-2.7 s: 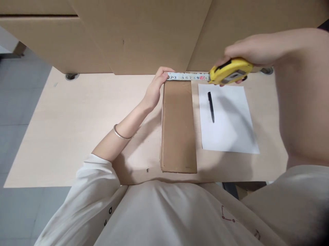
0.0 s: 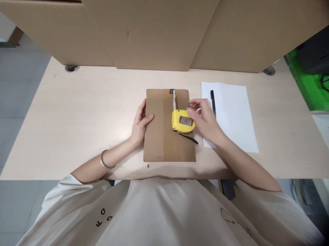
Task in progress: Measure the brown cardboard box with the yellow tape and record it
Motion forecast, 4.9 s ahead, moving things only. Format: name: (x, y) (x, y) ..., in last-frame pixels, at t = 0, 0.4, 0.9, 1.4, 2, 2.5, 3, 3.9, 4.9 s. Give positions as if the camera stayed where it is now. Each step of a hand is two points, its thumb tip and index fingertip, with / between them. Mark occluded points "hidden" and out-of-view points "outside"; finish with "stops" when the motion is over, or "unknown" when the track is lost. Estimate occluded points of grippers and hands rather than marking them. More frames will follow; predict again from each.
black pen: (213, 104) (213, 104) (200, 96) (225, 120) stops
white sheet of paper: (228, 117) (227, 116) (212, 115) stops
right hand: (190, 106)/(191, 107) (209, 110)/(216, 116) (201, 102)/(200, 112) (194, 123)/(202, 120) (195, 124)/(200, 123) (195, 123)/(202, 123) (194, 123)/(202, 123) stops

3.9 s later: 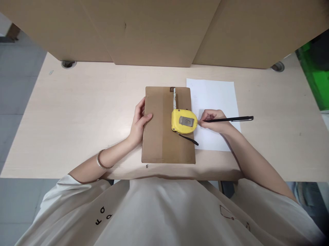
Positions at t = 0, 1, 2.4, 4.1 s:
black pen: (228, 120) (227, 122) (219, 106) (228, 109)
right hand: (195, 124)/(204, 123) (194, 125)/(203, 125) (216, 111)/(221, 113) unknown

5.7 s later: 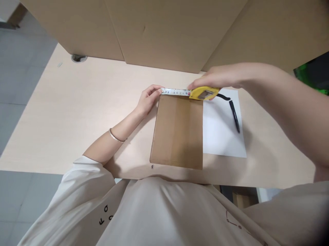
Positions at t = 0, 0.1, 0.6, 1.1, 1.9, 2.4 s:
brown cardboard box: (178, 130) (178, 130) (178, 130) (178, 130) (178, 130) (174, 119)
yellow tape measure: (205, 93) (217, 94) (221, 98) (220, 98) (220, 92) (232, 102)
left hand: (164, 89)/(164, 90) (164, 88)/(164, 90) (164, 88)/(163, 90) (165, 89)/(163, 90) (150, 145)/(154, 112) (135, 135)/(139, 127)
right hand: (188, 87)/(196, 82) (198, 91)/(209, 92) (206, 91)/(209, 100) (202, 94)/(208, 100) (213, 91)/(208, 92) (228, 95)/(220, 98)

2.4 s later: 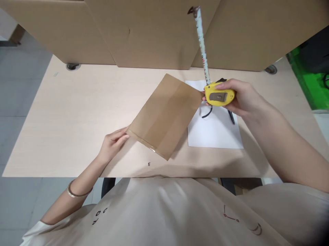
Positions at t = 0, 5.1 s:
brown cardboard box: (166, 116) (178, 120)
yellow tape measure: (220, 94) (205, 78)
left hand: (129, 134)/(133, 127) (167, 167)/(175, 149)
right hand: (215, 88)/(208, 91) (199, 65)/(194, 73)

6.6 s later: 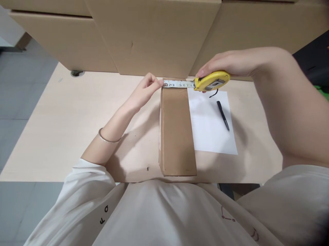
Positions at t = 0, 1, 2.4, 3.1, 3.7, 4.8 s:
brown cardboard box: (177, 128) (177, 128) (166, 131) stops
yellow tape measure: hidden (205, 81) (180, 115) (177, 121) stops
black pen: (223, 115) (223, 115) (223, 115) (221, 109) (228, 106) (220, 125)
left hand: (163, 80)/(159, 85) (166, 77)/(166, 81) (150, 112)/(151, 104) (151, 117)/(150, 105) stops

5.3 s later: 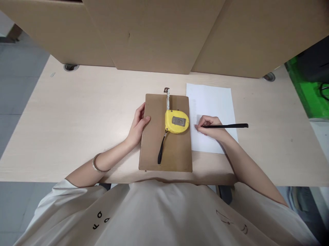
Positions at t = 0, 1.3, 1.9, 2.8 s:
black pen: (223, 126) (223, 125) (224, 125) (216, 108)
right hand: (193, 127)/(202, 128) (191, 128)/(201, 129) (192, 129)/(203, 129) (213, 109)/(214, 113)

